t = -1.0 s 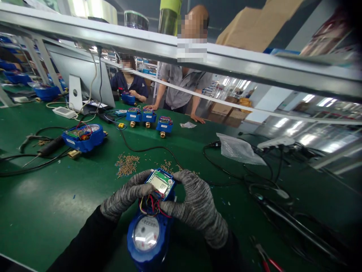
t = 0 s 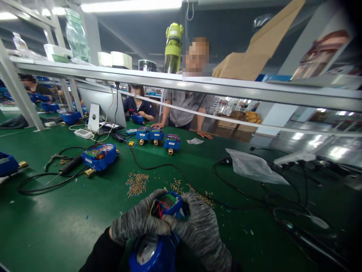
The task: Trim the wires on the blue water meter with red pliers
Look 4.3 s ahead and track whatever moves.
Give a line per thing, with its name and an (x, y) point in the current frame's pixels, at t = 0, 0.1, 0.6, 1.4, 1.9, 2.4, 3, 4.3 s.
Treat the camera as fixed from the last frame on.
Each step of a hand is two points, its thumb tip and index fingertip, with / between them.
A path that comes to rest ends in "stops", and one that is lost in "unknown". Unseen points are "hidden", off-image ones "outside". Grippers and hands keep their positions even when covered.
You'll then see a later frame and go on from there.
blue water meter: (158, 236) (158, 236) (157, 249) (162, 230) (161, 241) (168, 235) (163, 236) (156, 268)
left hand: (168, 232)/(165, 192) (167, 232)/(166, 193) (167, 233)/(173, 196) (161, 210)/(162, 205) (161, 224)/(168, 216) unknown
right hand: (165, 213)/(179, 201) (168, 211)/(178, 203) (173, 220)/(171, 193) (170, 220)/(172, 195) (170, 226)/(174, 192) (167, 233)/(170, 196) (167, 238)/(169, 196) (165, 229)/(169, 198)

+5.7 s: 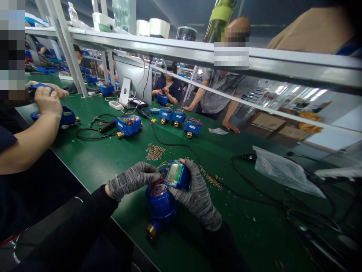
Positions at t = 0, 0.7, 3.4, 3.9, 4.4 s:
blue water meter: (165, 196) (168, 197) hidden (172, 190) (168, 186)
left hand: (162, 176)/(160, 182) (163, 173)/(163, 173) unknown
right hand: (170, 185)/(183, 161) (175, 179)/(187, 160) (251, 267)/(273, 251) outside unknown

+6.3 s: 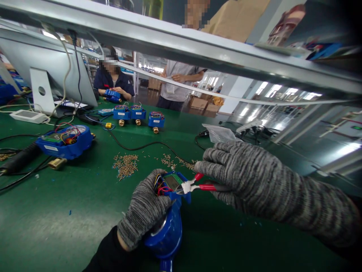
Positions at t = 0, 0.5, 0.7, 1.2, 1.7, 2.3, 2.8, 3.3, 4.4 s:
left hand: (172, 196)/(166, 173) (173, 194)/(166, 172) (174, 195)/(166, 173) (171, 195)/(166, 174) (171, 193)/(163, 173) (182, 196)/(167, 172) (183, 198)/(167, 171) (184, 198)/(168, 171) (186, 200)/(170, 172)

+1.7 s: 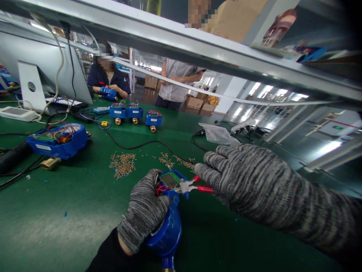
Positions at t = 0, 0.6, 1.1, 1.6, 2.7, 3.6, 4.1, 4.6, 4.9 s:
left hand: (170, 191)/(161, 171) (181, 194)/(166, 170) (182, 195)/(166, 170) (183, 195)/(167, 169) (185, 197)/(169, 170) (185, 195)/(169, 171) stops

